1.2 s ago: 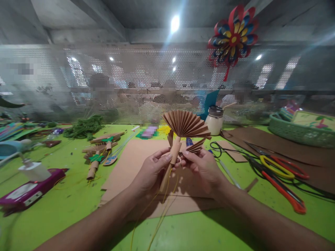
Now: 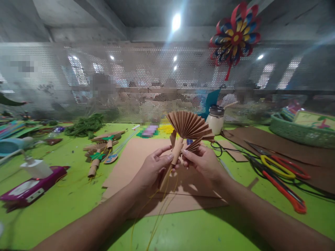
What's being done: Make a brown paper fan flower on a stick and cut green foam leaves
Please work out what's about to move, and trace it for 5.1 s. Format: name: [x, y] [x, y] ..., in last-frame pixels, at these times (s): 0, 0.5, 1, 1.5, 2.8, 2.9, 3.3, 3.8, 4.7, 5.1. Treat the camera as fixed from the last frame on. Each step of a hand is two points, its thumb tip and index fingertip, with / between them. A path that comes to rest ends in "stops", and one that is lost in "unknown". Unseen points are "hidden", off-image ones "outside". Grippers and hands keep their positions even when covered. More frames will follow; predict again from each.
brown paper fan flower on a stick: [183, 136] [183, 136] [183, 136] [184, 136] [182, 136] [183, 136] [182, 136] [183, 135] [178, 131] [178, 132]

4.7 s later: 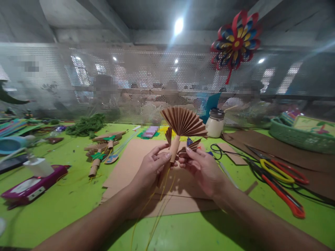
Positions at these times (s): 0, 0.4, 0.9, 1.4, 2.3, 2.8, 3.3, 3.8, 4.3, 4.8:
brown paper fan flower on a stick: [179, 133] [179, 134] [165, 124] [170, 115] [172, 123] [175, 125] stops
small pleated brown paper piece: [193, 146] [195, 149] [195, 146] [183, 175] stops
blue hot glue gun: [189, 142] [189, 142] [189, 142] [192, 146] [208, 143] stops
left hand: [173, 154]/[170, 144] [176, 155]/[174, 152] [163, 144]/[162, 145] [169, 136]/[168, 136] [170, 146]/[171, 144] [172, 148]/[175, 147] stops
right hand: [187, 148]/[185, 151] [183, 151]/[183, 154] [190, 152]/[189, 158] [191, 150]/[193, 154] [215, 150]/[204, 153] [211, 151]/[200, 154] [212, 151]/[200, 154] [211, 152]/[200, 154] [212, 151]/[202, 154] [213, 150]/[203, 153]

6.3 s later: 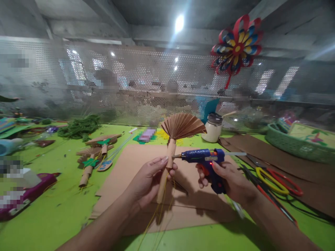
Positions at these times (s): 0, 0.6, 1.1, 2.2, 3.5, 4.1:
brown paper fan flower on a stick: [174, 137] [168, 131] [166, 132] [170, 136] [187, 148] [190, 149]
small pleated brown paper piece: [180, 187] [180, 187] [180, 187] [205, 172] [206, 161] [204, 158]
blue hot glue gun: [206, 160] [209, 154] [190, 153] [190, 161] stops
left hand: [168, 160]/[174, 161] [165, 155]/[168, 157] [163, 156]/[166, 155] [166, 159]/[169, 158] [180, 172]/[185, 170] [183, 174]/[184, 172]
right hand: [210, 164]/[199, 167] [209, 158]/[203, 163] [196, 158]/[193, 153] [195, 181]/[196, 183] [199, 171]/[197, 165] [199, 170]/[196, 165]

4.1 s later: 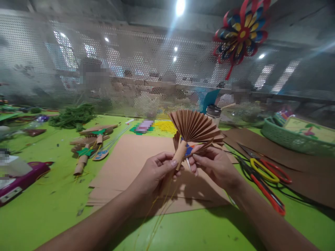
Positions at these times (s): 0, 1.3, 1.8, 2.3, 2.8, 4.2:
small pleated brown paper piece: [202, 147] [202, 147] [202, 150] [200, 151] [196, 149] [196, 150]
right hand: [196, 158]/[193, 153] [194, 154]/[193, 153] [192, 154]/[192, 154] [189, 157]/[190, 152] [185, 158]/[186, 156] [184, 157]/[185, 158]

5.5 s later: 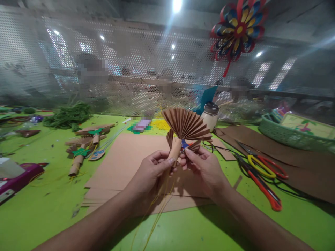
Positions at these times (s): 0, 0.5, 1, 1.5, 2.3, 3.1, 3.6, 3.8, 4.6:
brown paper fan flower on a stick: [181, 136] [180, 135] [181, 136] [181, 135] [183, 136] [182, 135] [173, 132] [172, 132] [182, 139]
small pleated brown paper piece: [193, 147] [190, 146] [191, 146] [190, 145] [195, 147] [193, 146] [183, 141] [181, 141] [193, 149]
left hand: [178, 160]/[175, 158] [177, 159]/[174, 159] [176, 159]/[176, 160] [174, 161]/[177, 162] [177, 161]/[178, 162] [177, 160]/[177, 161] [172, 155]/[169, 153] [172, 155]/[168, 151] [180, 163]/[180, 161]
right hand: [186, 150]/[185, 150] [180, 157]/[183, 161] [180, 157]/[181, 159] [180, 158]/[182, 165] [180, 159]/[179, 169] [179, 158]/[178, 169] [178, 160]/[177, 165] [183, 154]/[182, 159] [185, 152]/[184, 154]

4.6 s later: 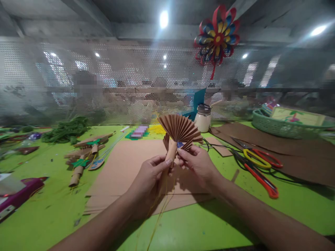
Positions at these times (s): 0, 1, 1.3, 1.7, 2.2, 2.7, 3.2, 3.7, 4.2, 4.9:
left hand: [175, 161]/[176, 160] [175, 160]/[178, 156] [173, 160]/[176, 156] [171, 159]/[174, 159] [171, 159]/[176, 158] [172, 161]/[176, 160] [173, 161]/[176, 160] [172, 160]/[175, 160] [170, 156]/[170, 154] [175, 162]/[176, 156]
right hand: [178, 150]/[179, 152] [178, 150]/[178, 153] [179, 149]/[178, 151] [175, 156]/[175, 159] [175, 157]/[176, 160] [174, 157]/[174, 159] [173, 157]/[174, 160] [174, 157]/[175, 160] [183, 149]/[178, 145] [194, 137]/[192, 137]

